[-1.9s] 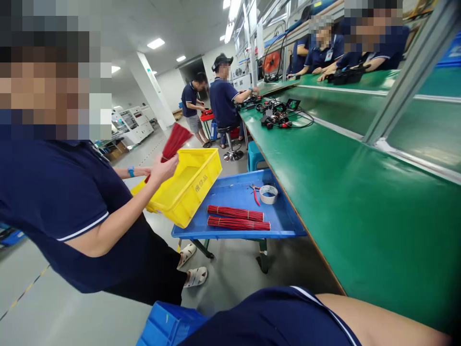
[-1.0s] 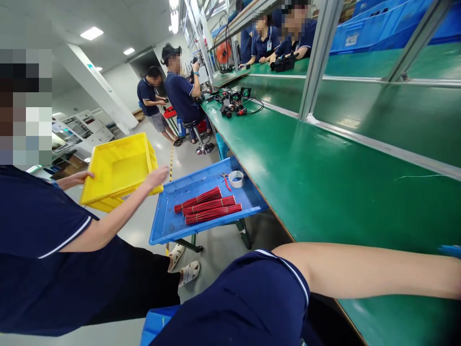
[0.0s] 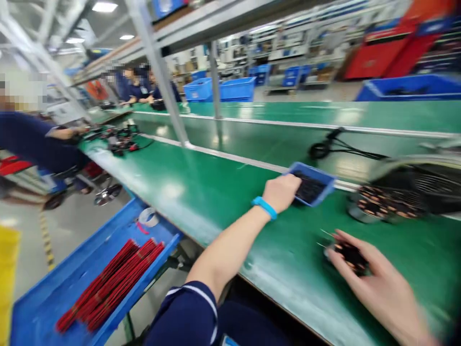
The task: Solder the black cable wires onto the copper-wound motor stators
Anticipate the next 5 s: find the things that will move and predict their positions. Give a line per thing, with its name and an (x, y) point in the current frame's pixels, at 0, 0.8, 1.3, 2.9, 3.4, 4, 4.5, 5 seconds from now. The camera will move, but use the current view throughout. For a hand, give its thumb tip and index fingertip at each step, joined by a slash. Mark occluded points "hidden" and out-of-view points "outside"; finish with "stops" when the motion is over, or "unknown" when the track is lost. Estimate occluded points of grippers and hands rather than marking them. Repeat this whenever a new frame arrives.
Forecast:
left hand: (296, 188)/(297, 189) (329, 217)/(321, 214) (338, 227)/(332, 219) unknown

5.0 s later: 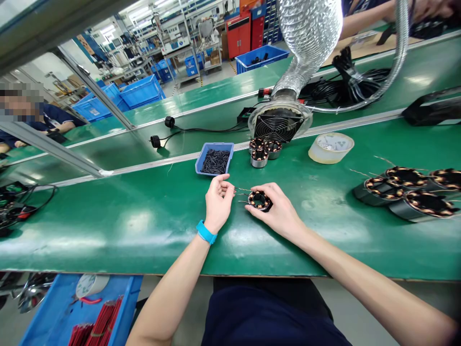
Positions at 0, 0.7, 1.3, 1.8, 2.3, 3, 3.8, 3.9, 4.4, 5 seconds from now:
left hand: (235, 185)/(229, 177) (249, 189)/(241, 179) (240, 194)/(231, 186) (238, 194)/(230, 187) (245, 198)/(236, 190) (245, 194)/(241, 203) (241, 188)/(240, 199) (241, 187)/(240, 197) stops

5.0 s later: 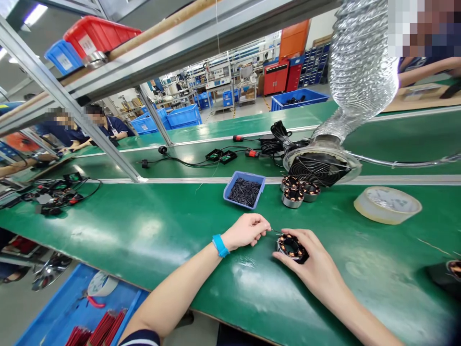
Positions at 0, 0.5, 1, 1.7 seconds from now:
copper-wound motor stator: (292, 248) (293, 229) (298, 209) (302, 213)
black cable assembly with control box: (214, 155) (214, 155) (197, 150) (185, 146)
black cable assembly with control box: (228, 156) (228, 156) (209, 149) (196, 145)
left hand: (276, 225)/(269, 231) (231, 178)/(230, 185) unknown
right hand: (276, 250)/(280, 232) (281, 234)/(285, 219) (278, 219)/(283, 201) (277, 218)/(285, 201)

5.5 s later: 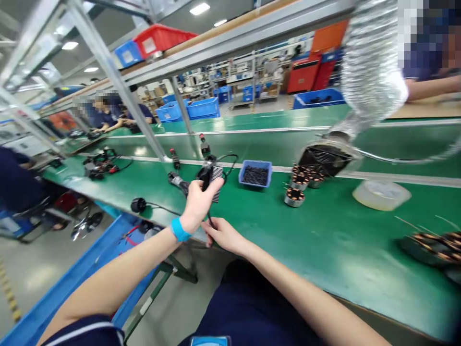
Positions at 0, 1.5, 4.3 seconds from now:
black cable assembly with control box: (204, 179) (240, 241) hidden
black cable assembly with control box: (215, 179) (260, 254) hidden
left hand: (220, 184)/(206, 186) (154, 226)/(156, 231) (196, 170)/(196, 186)
right hand: (195, 224)/(205, 234) (224, 275)/(240, 310) unknown

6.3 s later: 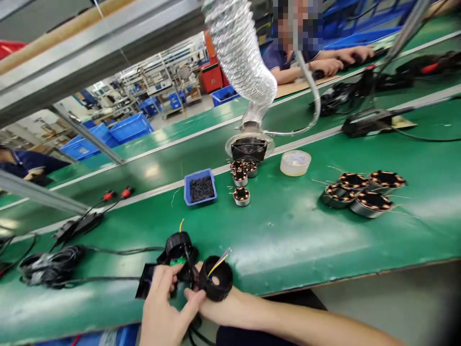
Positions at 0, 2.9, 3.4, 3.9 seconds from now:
black cable assembly with control box: (149, 281) hidden hidden outside
black cable assembly with control box: (173, 259) hidden hidden (84, 301)

